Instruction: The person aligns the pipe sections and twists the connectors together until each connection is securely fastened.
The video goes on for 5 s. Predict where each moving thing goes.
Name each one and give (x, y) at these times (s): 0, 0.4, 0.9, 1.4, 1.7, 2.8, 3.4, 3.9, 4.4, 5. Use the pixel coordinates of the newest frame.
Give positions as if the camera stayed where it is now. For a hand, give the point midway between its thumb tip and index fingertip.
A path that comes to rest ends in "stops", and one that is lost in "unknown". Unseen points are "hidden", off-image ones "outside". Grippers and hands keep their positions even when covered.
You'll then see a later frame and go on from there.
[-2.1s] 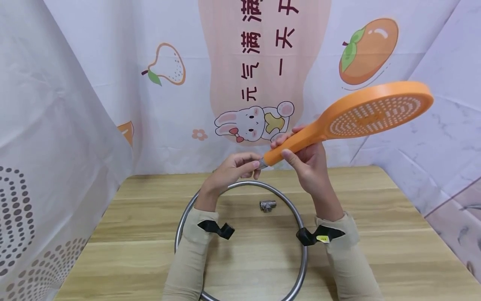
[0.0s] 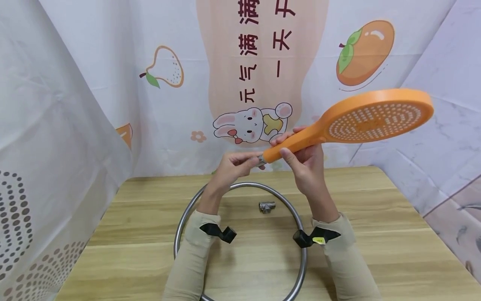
orange shower head: (351, 123) (351, 123) (350, 121) (351, 119) (351, 119) (346, 117) stops

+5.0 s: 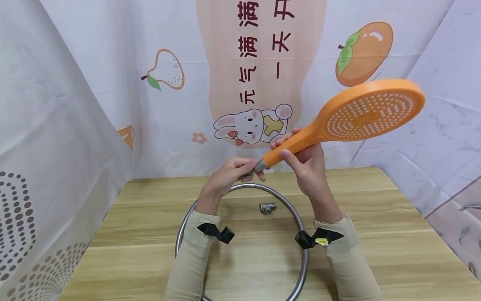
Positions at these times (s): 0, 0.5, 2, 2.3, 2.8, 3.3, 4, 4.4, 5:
orange shower head: (346, 119) (345, 118) (339, 114) (338, 114) (338, 113) (334, 115) (334, 117) (334, 117) (338, 117)

